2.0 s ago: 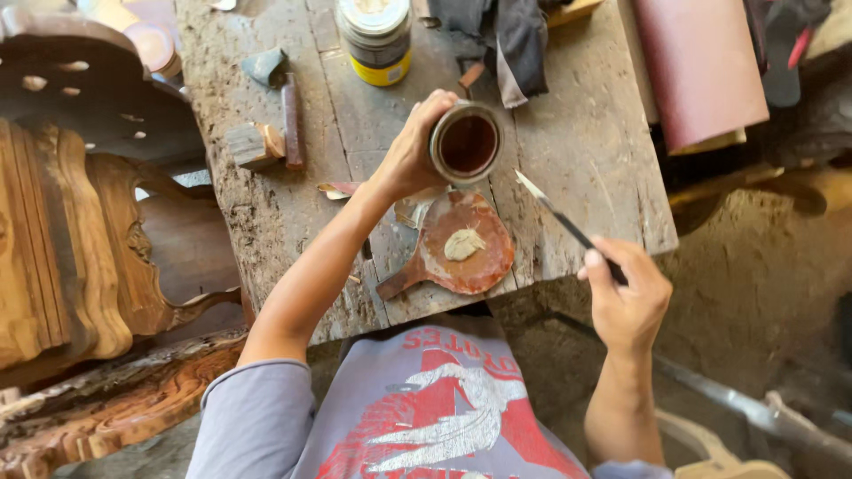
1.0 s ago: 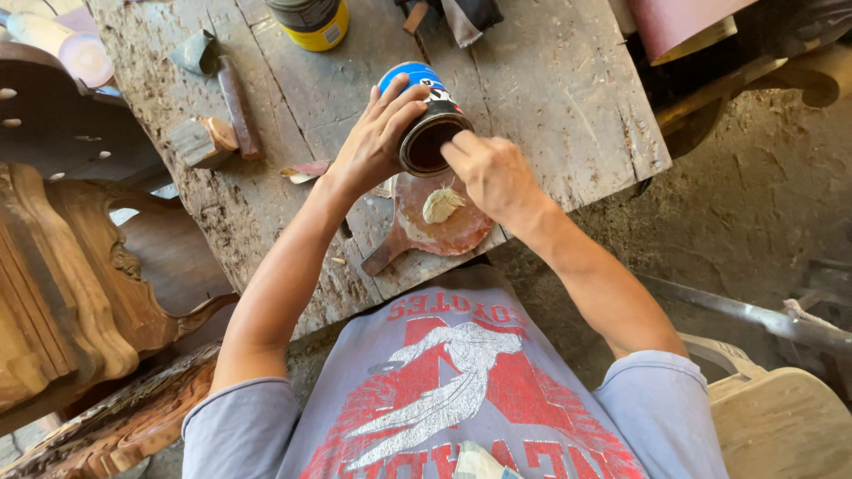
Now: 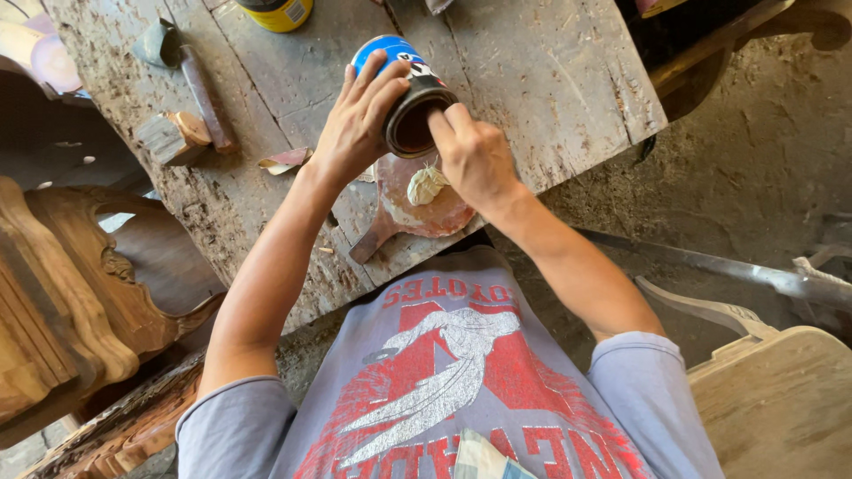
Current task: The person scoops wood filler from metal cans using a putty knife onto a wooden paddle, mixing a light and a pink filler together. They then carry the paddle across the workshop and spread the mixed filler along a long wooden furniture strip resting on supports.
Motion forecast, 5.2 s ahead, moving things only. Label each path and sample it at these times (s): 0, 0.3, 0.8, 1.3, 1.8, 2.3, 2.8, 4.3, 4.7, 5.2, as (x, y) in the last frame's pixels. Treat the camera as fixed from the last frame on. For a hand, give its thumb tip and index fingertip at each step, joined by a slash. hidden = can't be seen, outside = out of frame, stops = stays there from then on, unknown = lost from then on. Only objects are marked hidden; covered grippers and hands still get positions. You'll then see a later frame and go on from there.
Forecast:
blue-labelled metal can: (406, 96) (405, 95) (405, 97) (404, 97) (389, 76) (393, 76) (386, 73) (400, 76) (410, 86) (413, 82)
putty knife with dark handle: (438, 114) (440, 108) (435, 125) (432, 138) (445, 123) (457, 91) (489, 162) (497, 190) (455, 114) hidden
left hand: (409, 129)/(399, 77) (411, 131)/(395, 77) (408, 130)/(400, 86) (406, 131)/(393, 87) (413, 113)/(358, 49) (410, 120)/(361, 49) (406, 112)/(343, 49) (414, 119)/(359, 46) (416, 124)/(409, 56) (413, 120)/(419, 53)
right hand: (445, 124)/(439, 118) (450, 125)/(436, 109) (442, 128)/(439, 122) (432, 137)/(429, 131) (467, 152)/(466, 130) (479, 122)/(480, 97) (511, 179)/(504, 163) (516, 213)/(500, 195) (484, 139)/(473, 121) (453, 119)/(442, 115)

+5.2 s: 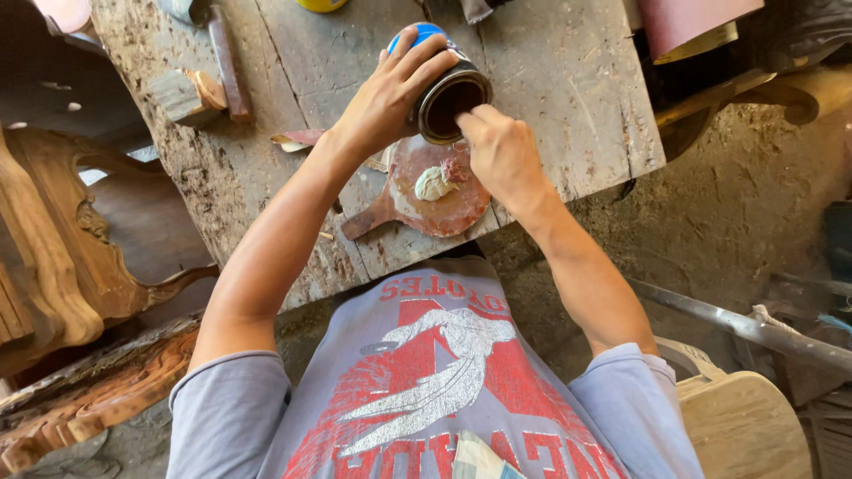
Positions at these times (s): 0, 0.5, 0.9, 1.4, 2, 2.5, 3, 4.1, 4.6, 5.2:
blue-labelled metal can: (442, 82) (441, 84) (443, 85) (446, 87) (446, 85) (442, 77) (436, 72) (429, 64) (433, 73) (434, 85)
putty knife with dark handle: hidden hidden hidden (474, 113) (475, 136) (497, 118) (506, 128) (495, 179) (520, 119) (489, 120)
left hand: (434, 120)/(455, 55) (431, 120)/(458, 60) (430, 120)/(462, 67) (435, 116)/(466, 69) (435, 124)/(460, 66) (434, 121)/(443, 42) (434, 118)/(426, 30) (431, 109)/(399, 21) (436, 113)/(419, 34) (429, 126)/(436, 68)
right hand: (476, 124)/(465, 119) (480, 126)/(461, 115) (478, 133)/(461, 120) (480, 123)/(475, 111) (484, 136)/(480, 125) (509, 149)/(513, 126) (522, 153)/(517, 141) (519, 205)/(510, 187) (563, 154)/(563, 139) (475, 126)/(466, 114)

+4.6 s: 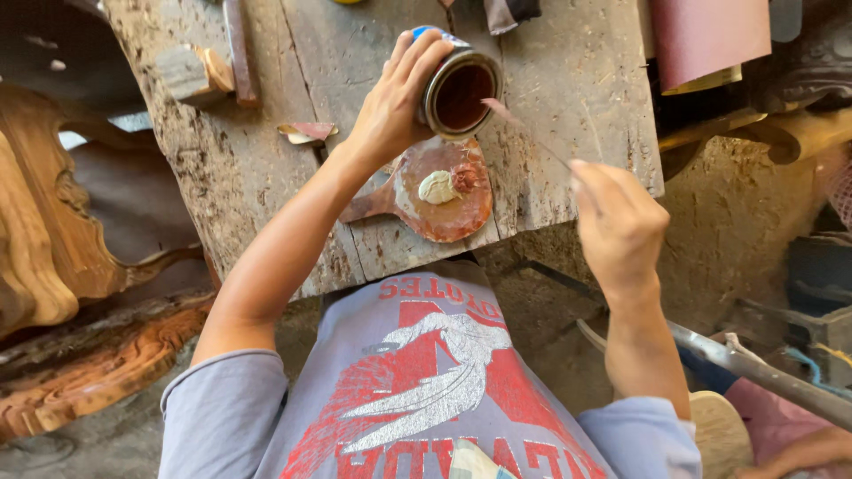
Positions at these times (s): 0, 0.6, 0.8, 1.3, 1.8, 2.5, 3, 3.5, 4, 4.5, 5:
blue-labelled metal can: (453, 84) (451, 96) (452, 99) (455, 100) (448, 85) (436, 73) (421, 60) (407, 48) (408, 46) outside (301, 7)
putty knife with dark handle: (539, 144) (506, 139) (496, 138) (474, 134) (491, 127) (611, 128) (512, 170) (506, 163) (511, 162) (511, 153) (511, 146)
left hand: (450, 123)/(445, 45) (440, 135)/(456, 79) (441, 135)/(455, 81) (443, 134)/(454, 83) (448, 124)/(434, 51) (444, 114)/(407, 33) (430, 105)/(383, 24) (428, 95)/(372, 16) (434, 87)/(373, 13) (347, 35)/outside outside
right hand: (578, 184)/(580, 169) (491, 143)/(484, 130) (491, 151)/(482, 139) (476, 142)/(472, 131) (527, 142)/(517, 135) (649, 152)/(637, 139) (532, 177)/(531, 166) (545, 178)/(519, 169) (547, 174)/(517, 166) (548, 162)/(531, 144) (544, 153)/(527, 137)

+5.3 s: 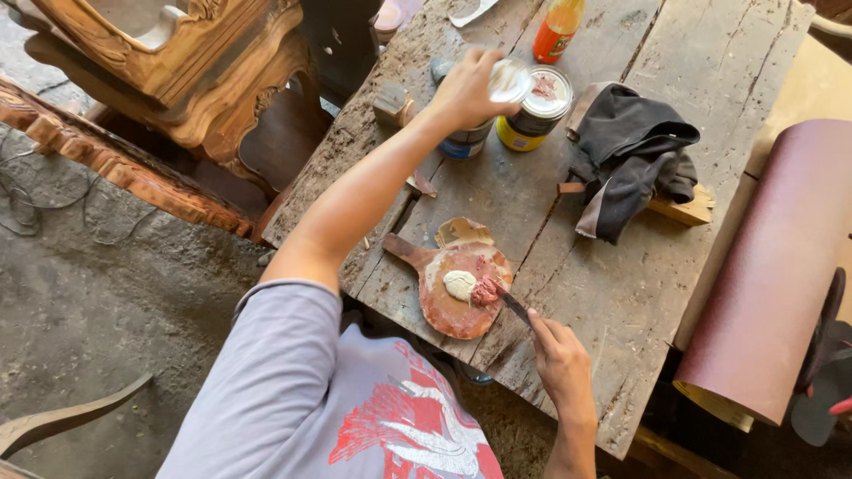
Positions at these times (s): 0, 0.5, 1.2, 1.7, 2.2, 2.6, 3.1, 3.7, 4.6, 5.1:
putty knife with dark handle: (515, 306) (509, 305) (506, 307) (504, 301) (512, 300) (509, 298) (508, 293) (513, 289) (504, 324) (455, 336)
round wooden mixing paddle: (461, 286) (461, 286) (461, 286) (461, 286) (461, 286) (461, 286) (461, 286) (454, 282) (452, 276) (444, 270)
round metal can lid: (507, 81) (469, 97) (469, 97) (469, 97) (469, 97) (469, 97) (469, 97) hidden hidden hidden
left hand: (519, 108)/(504, 49) (472, 184)/(473, 126) (305, 227)/(356, 188) (322, 197)/(301, 156) (343, 189)/(346, 200) (353, 205)/(364, 210) (360, 204)/(366, 211) (405, 274)/(419, 251) (400, 272)/(414, 246) (393, 271)/(409, 243)
right hand: (535, 336)/(532, 312) (536, 335)/(529, 317) (522, 328)/(521, 314) (522, 319)/(520, 306) (527, 314)/(524, 301) (526, 313)/(523, 301) (526, 312)/(523, 299) (528, 299)/(526, 286) (512, 335)/(515, 322) (451, 349)/(460, 342)

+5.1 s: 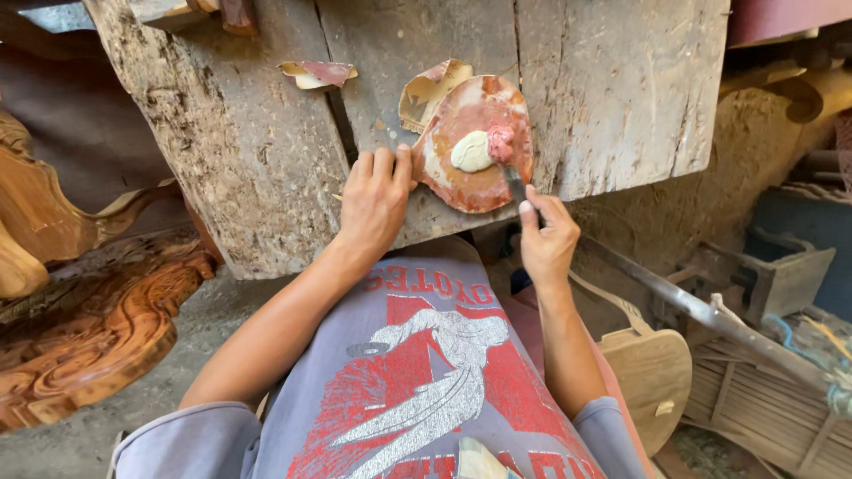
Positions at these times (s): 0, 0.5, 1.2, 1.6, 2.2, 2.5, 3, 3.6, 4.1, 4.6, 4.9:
putty knife with dark handle: (519, 190) (487, 182) (523, 167) (533, 158) (521, 181) (522, 172) (537, 165) (504, 168) (509, 161) (518, 153) (504, 166)
right hand: (525, 205)/(529, 191) (510, 211)/(507, 199) (538, 179)/(537, 168) (542, 171)/(542, 156) (550, 204)/(534, 201) (544, 191)/(530, 188) (564, 184)/(544, 180) (547, 192)/(527, 188) (541, 185)/(533, 181) (553, 182)/(534, 172) (535, 189)/(520, 181)

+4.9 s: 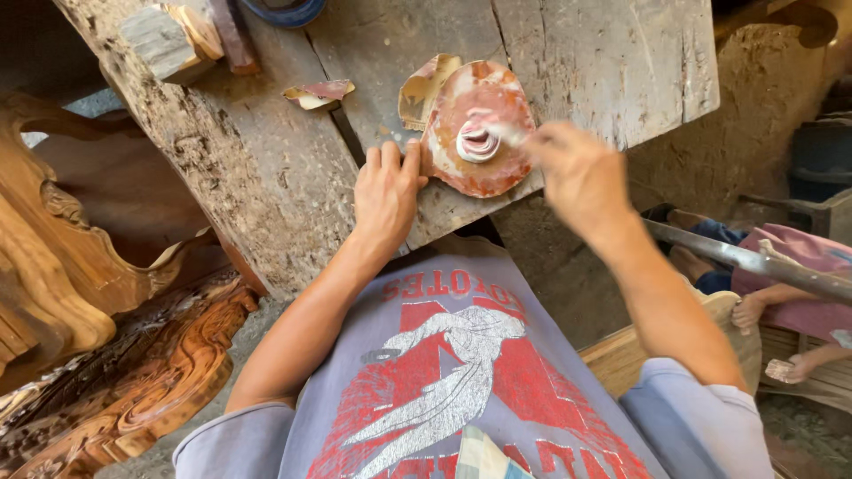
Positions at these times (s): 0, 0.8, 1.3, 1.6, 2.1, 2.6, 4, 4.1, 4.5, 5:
putty knife with dark handle: (514, 137) (499, 193) (554, 152) (551, 141) (536, 155) (518, 163) (535, 155) (535, 138) (531, 94) (479, 78)
round wooden mixing paddle: (478, 130) (477, 131) (479, 133) (479, 131) (479, 131) (479, 133) (480, 129) (482, 125) (486, 120) (444, 148)
left hand: (425, 182)/(414, 138) (424, 185)/(413, 141) (421, 184)/(412, 142) (423, 182)/(415, 141) (420, 184)/(414, 141) (416, 187)/(410, 144) (424, 163)/(420, 149) (427, 155)/(429, 143) (445, 168)/(438, 160) (457, 214)/(421, 211)
right hand: (550, 153)/(533, 148) (509, 207)/(512, 201) (560, 184)/(553, 171) (556, 174)/(552, 161) (551, 165)/(545, 159) (548, 173)/(535, 168) (571, 180)/(563, 169) (581, 166)/(575, 156) (509, 65)/(500, 59) (498, 59)/(491, 63)

